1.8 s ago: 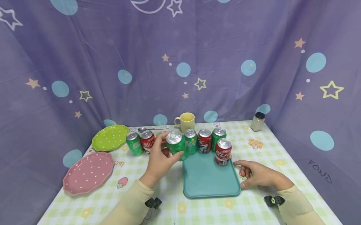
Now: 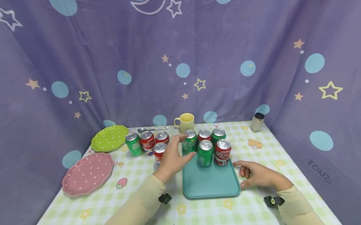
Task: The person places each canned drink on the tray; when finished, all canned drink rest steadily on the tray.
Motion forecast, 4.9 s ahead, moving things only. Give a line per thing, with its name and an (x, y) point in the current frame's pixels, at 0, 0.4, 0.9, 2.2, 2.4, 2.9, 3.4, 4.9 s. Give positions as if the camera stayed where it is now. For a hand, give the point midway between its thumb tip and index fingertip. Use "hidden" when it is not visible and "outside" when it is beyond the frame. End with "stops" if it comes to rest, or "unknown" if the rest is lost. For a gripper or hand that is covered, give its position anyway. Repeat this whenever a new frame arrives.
red cola can: (160, 153) (160, 153) (162, 156) (190, 154) stops
green soda can: (134, 144) (134, 144) (134, 144) (134, 144) (134, 144) (134, 144) (134, 144) (136, 125)
left hand: (187, 144) (160, 146) (158, 152) (186, 149) (185, 148) (140, 127) (124, 136) (130, 123)

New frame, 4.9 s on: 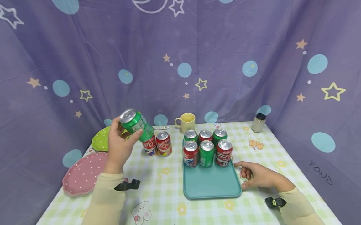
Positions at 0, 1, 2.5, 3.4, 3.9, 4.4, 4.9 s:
green soda can: (137, 125) (218, 165) (228, 168) stops
left hand: (131, 122) (215, 163) (225, 164) (170, 133) (139, 131) (146, 139) (145, 139)

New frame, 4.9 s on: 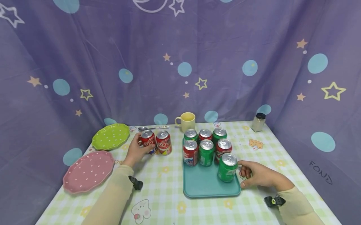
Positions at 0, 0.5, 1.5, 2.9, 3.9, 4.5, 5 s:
red cola can: (149, 142) (146, 143) (161, 145) (206, 168) (210, 168) stops
left hand: (145, 138) (142, 139) (158, 142) (205, 165) (208, 165) (196, 156) (157, 134)

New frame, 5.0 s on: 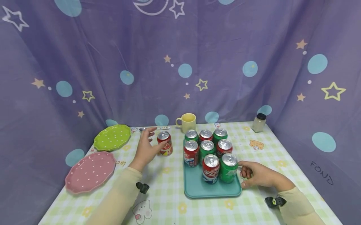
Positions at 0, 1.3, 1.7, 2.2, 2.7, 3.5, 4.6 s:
red cola can with yellow patch: (165, 143) (164, 143) (162, 146) (164, 154) (181, 164) (193, 169) (193, 169)
left hand: (157, 135) (163, 139) (160, 141) (161, 149) (179, 160) (190, 164) (178, 159)

